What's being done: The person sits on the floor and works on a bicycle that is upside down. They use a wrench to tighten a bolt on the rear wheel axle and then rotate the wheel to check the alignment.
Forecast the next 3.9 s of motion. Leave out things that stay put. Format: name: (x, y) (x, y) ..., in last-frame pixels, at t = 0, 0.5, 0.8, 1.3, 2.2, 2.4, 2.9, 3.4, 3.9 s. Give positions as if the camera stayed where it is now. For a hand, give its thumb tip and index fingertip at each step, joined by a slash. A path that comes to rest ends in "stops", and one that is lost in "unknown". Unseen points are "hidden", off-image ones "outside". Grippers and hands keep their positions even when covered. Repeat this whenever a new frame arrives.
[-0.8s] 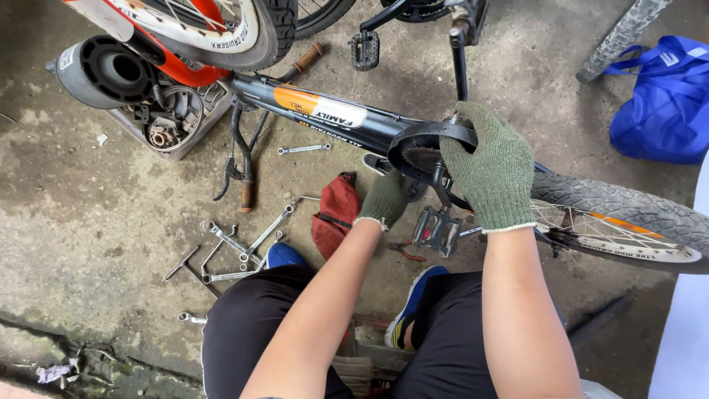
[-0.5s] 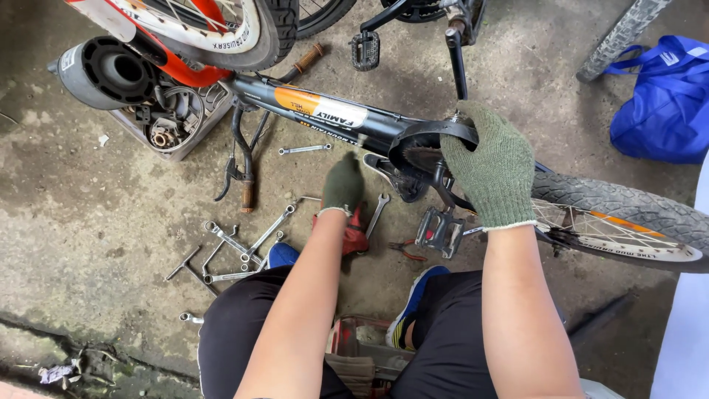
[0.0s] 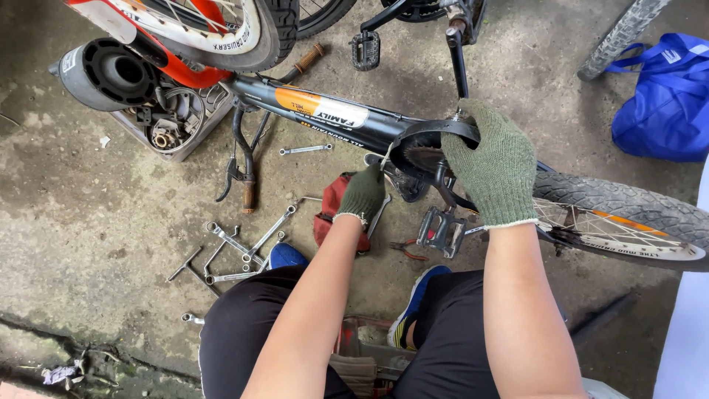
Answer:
small silver wrench: (387, 156) (349, 143) (389, 158) (391, 165) hidden hidden hidden hidden hidden
left hand: (368, 167)/(367, 169) (349, 165)/(349, 166) (347, 163)/(346, 163) (393, 174)/(392, 176) (419, 171)/(421, 181) (413, 176)/(414, 184) (405, 176)/(408, 181) (409, 174)/(411, 182) (402, 178)/(402, 185)
right hand: (442, 136)/(462, 104) (450, 135)/(467, 96) (457, 134)/(471, 98) (449, 132)/(461, 99) (452, 114)/(464, 85) (449, 130)/(462, 95) (458, 128)/(461, 121) (452, 125)/(466, 133) (459, 116)/(469, 110)

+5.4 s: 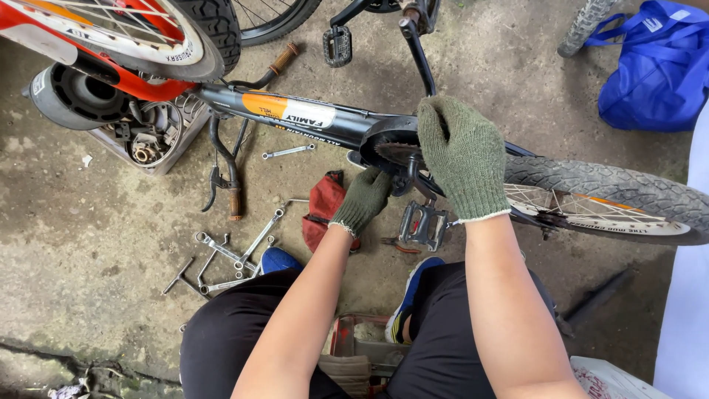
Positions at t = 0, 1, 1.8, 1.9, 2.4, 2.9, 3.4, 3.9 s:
left hand: (389, 170)/(394, 184) (385, 172)/(383, 179) (388, 172)/(390, 178) (392, 170)/(394, 173) (381, 180)/(376, 191) (390, 174)/(386, 179) (398, 173)/(393, 175) (383, 176)/(378, 183)

